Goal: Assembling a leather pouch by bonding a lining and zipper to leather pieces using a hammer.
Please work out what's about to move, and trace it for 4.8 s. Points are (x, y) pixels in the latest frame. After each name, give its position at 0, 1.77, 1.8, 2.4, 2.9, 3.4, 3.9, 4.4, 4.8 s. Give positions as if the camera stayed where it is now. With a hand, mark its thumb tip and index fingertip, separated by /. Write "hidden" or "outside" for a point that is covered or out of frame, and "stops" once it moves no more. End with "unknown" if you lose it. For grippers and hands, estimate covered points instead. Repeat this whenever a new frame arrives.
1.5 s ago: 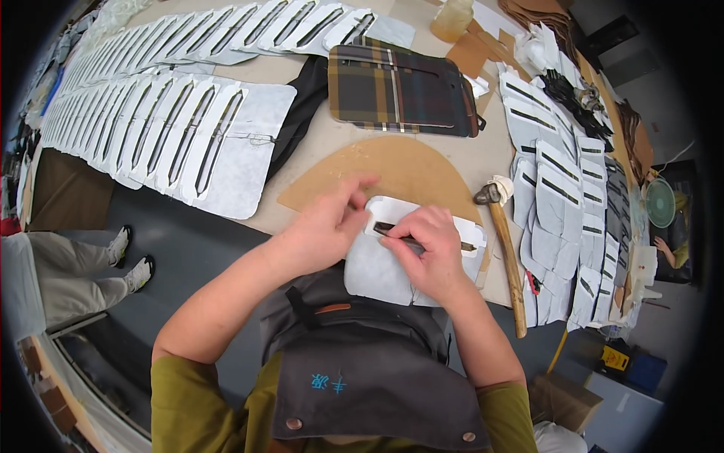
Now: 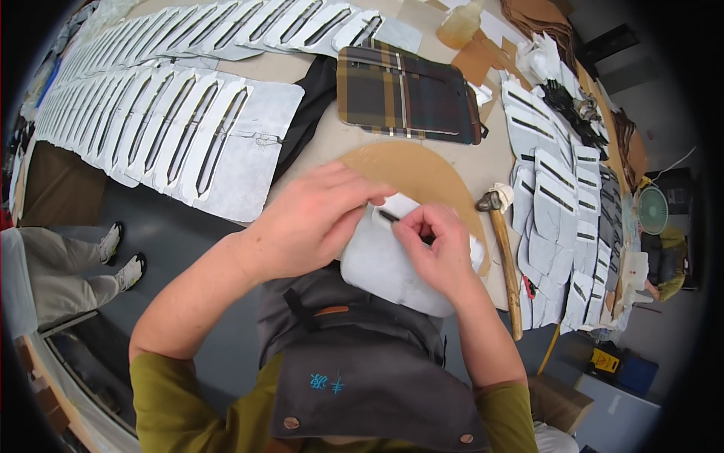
white-backed plaid panel with zipper slot: (409, 254) (405, 238) (404, 238) (398, 237) (399, 237) (399, 238) (397, 236) (404, 236) (408, 238)
left hand: (354, 226)/(379, 209) (397, 247)/(409, 224) (398, 249)/(409, 224) (400, 249)/(413, 231) (393, 249)/(415, 235) (408, 265)/(435, 248) (405, 270)/(430, 256) (390, 248)/(398, 229) (375, 245)/(376, 222)
right hand: (399, 231)/(409, 232) (431, 251)/(426, 235) (432, 252)/(427, 236) (435, 257)/(428, 242) (447, 271)/(439, 253) (455, 274)/(457, 256) (458, 276)/(456, 265) (424, 244)/(418, 230) (410, 227)/(400, 200)

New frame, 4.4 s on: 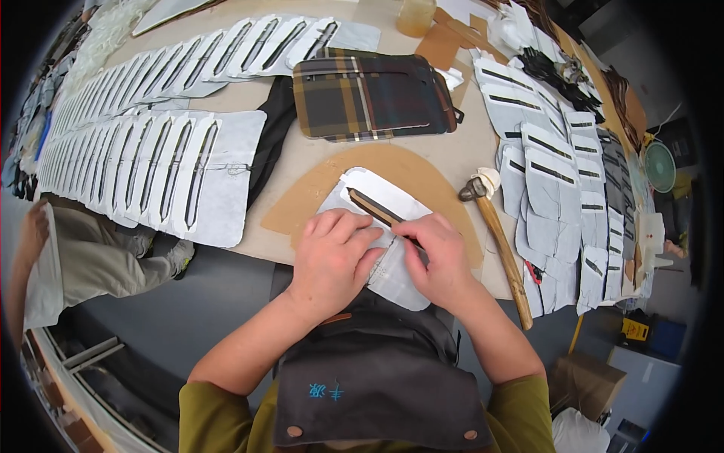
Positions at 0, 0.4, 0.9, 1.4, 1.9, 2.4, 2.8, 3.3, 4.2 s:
white-backed plaid panel with zipper slot: (387, 238) (390, 240) (389, 239) (398, 164) (414, 200) (411, 208) (408, 209) stops
left hand: (374, 252)/(378, 232) (359, 252)/(355, 229) (362, 250)/(355, 225) (370, 255)/(376, 231) (354, 227)/(353, 220) (354, 236)/(350, 214) (355, 239)/(359, 205) (367, 243)/(382, 218) (357, 246)/(356, 233)
right hand: (410, 244)/(400, 230) (391, 228)/(374, 204) (389, 204)/(387, 178) (450, 148)/(450, 138) (440, 243)/(447, 234) (371, 231)/(369, 218) (374, 233)/(362, 226) (402, 243)/(405, 233) (409, 249)/(405, 235)

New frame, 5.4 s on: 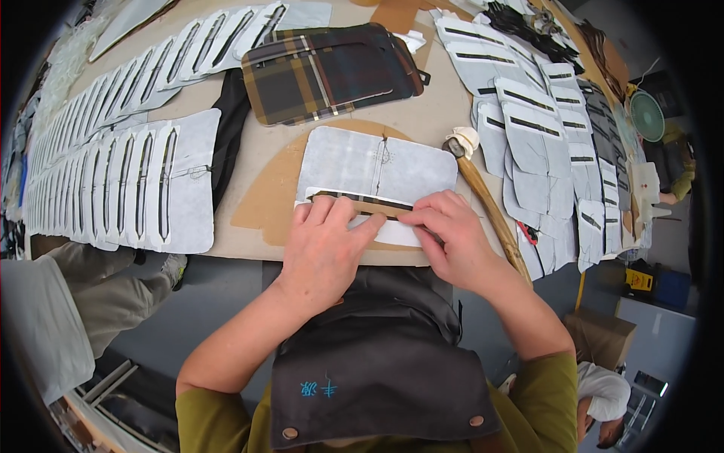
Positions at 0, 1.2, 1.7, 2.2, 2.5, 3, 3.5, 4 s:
wooden-handled hammer with padded head: (491, 206) (501, 208) (515, 203) (435, 236) (469, 208) (440, 222) (495, 195) (491, 211)
left hand: (361, 239)/(376, 219) (360, 236)/(372, 217) (347, 232)/(351, 225) (349, 232)/(354, 225) (344, 202)/(344, 197) (344, 198)/(344, 194) (314, 221)/(320, 195) (318, 230)/(341, 209)
right hand: (426, 235)/(407, 221) (475, 206)/(487, 186) (506, 216)/(493, 212) (443, 251)/(453, 251) (463, 232)/(462, 232) (438, 235)/(451, 235) (488, 203)/(492, 196) (386, 228)/(371, 210)

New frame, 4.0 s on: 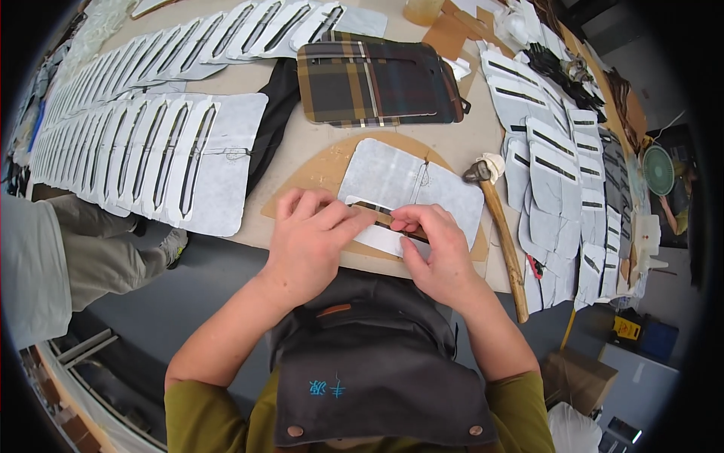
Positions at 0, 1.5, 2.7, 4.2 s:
white-backed plaid panel with zipper slot: (409, 199) (372, 72) stops
white-backed plaid panel with zipper slot: (554, 169) (554, 169) (543, 185) (555, 246)
left hand: (342, 233)/(368, 217) (433, 202)/(441, 165) (406, 245)/(415, 226) (565, 254)/(537, 157)
right hand: (407, 242)/(397, 222) (450, 190)/(453, 179) (553, 167)/(557, 168) (553, 229)/(561, 215)

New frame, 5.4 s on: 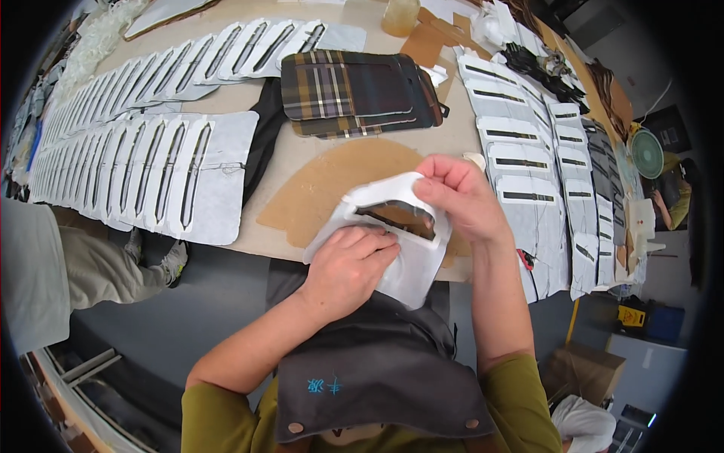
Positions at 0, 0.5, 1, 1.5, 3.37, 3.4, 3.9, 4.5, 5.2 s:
white-backed plaid panel with zipper slot: (382, 238) (373, 224) (363, 222) (362, 235) (383, 216) (383, 216) (377, 213) stops
left hand: (384, 260)/(395, 250) (413, 246)/(410, 220) (403, 249)/(406, 241) (403, 254)/(406, 235) (407, 237)/(396, 199) (409, 237)/(397, 197) (401, 242)/(399, 219) (393, 242)/(392, 238) (398, 240)/(397, 229)
right hand: (409, 185)/(403, 188) (408, 188)/(409, 204) (430, 207)/(430, 191) (426, 240)/(424, 239) (414, 197)/(412, 178) (415, 197)/(412, 177) (413, 196)/(413, 179) (443, 238)/(428, 239) (440, 250)/(436, 246)

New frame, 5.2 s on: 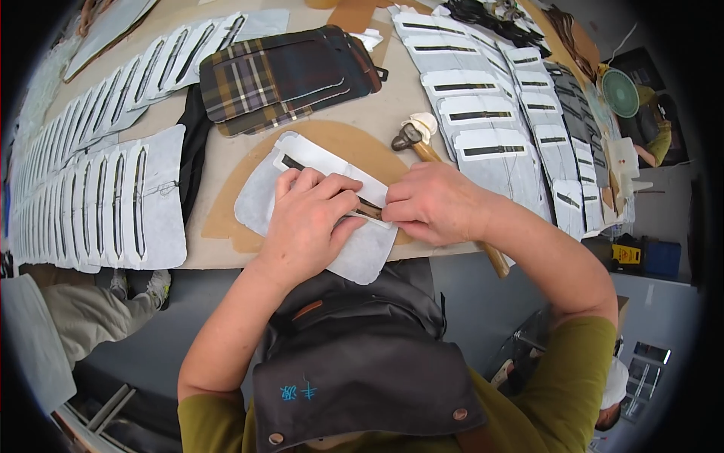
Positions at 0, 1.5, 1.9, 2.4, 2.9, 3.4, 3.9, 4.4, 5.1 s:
white-backed plaid panel with zipper slot: (320, 206) (357, 217) (353, 220) (352, 221) (354, 220) (352, 221) (350, 220) (336, 217) (339, 216)
left hand: (355, 223)/(351, 212) (299, 234)/(300, 199) (288, 220)/(284, 179) (279, 214)/(279, 181) (284, 213)/(299, 215) (280, 224)/(286, 224) (264, 238)/(275, 222) (289, 201)/(289, 177) (323, 218)/(321, 195)
right hand: (405, 226)/(399, 222) (313, 226)/(314, 215) (319, 225)/(323, 218) (315, 224)/(326, 216) (322, 222)/(328, 214) (325, 221)/(335, 215) (327, 211)/(336, 209) (319, 192)/(313, 186) (346, 213)/(344, 200)

